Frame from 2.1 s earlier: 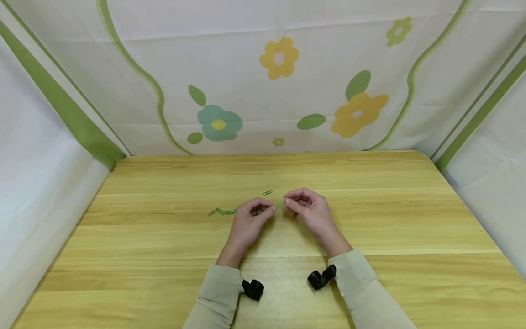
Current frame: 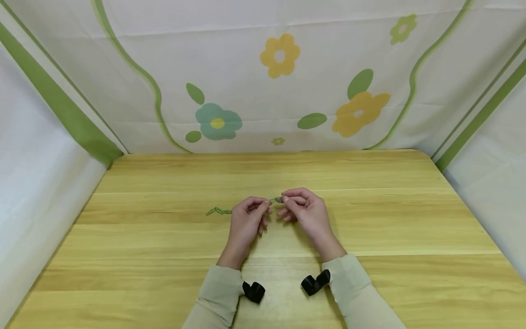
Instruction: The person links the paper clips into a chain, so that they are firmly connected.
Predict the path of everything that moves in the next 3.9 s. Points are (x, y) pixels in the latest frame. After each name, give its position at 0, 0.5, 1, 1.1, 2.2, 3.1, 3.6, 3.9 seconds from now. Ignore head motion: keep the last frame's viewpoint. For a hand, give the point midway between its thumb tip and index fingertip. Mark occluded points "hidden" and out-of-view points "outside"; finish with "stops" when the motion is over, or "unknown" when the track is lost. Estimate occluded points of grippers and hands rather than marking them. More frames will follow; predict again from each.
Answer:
green paper clip chain: (228, 212) (229, 212) (229, 212) (229, 212) (238, 211) (297, 202) (280, 199) (280, 200)
green paper clip: (279, 199) (278, 201) (277, 202) (277, 202) (294, 195) hidden hidden hidden
left hand: (270, 204) (271, 204) (271, 203) (270, 203) (282, 203) (258, 185) (238, 192) (236, 193)
right hand: (282, 197) (280, 200) (277, 202) (277, 202) (299, 193) (346, 188) (325, 201) (325, 206)

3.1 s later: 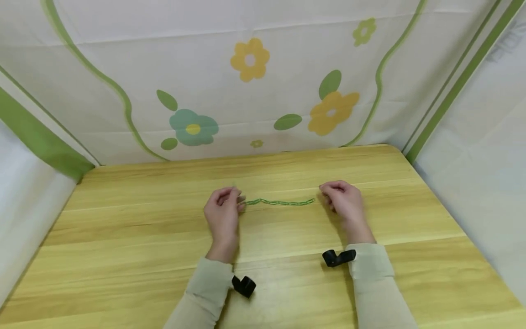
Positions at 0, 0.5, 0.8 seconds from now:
green paper clip chain: (277, 203) (261, 201) (260, 202)
left hand: (237, 188) (217, 197) (216, 198)
right hand: (324, 186) (304, 200) (305, 205)

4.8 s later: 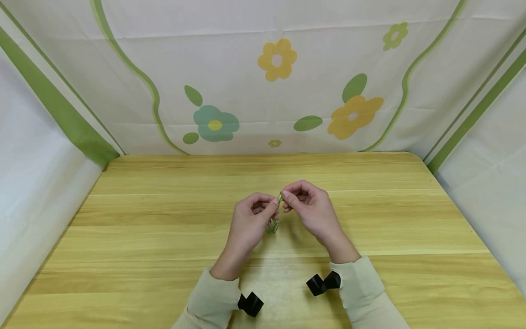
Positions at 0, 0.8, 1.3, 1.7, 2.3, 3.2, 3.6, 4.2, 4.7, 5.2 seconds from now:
green paper clip chain: (274, 228) (276, 227) (275, 229) (275, 229) (269, 224) (281, 222) (287, 212) (288, 201) (288, 205) (288, 197)
left hand: (278, 203) (280, 206) (280, 207) (279, 205) (274, 201) (275, 216) (272, 206) (273, 200) (276, 198) (273, 189)
right hand: (282, 194) (284, 197) (284, 197) (279, 198) (276, 201) (296, 208) (302, 202) (303, 204) (300, 201) (300, 188)

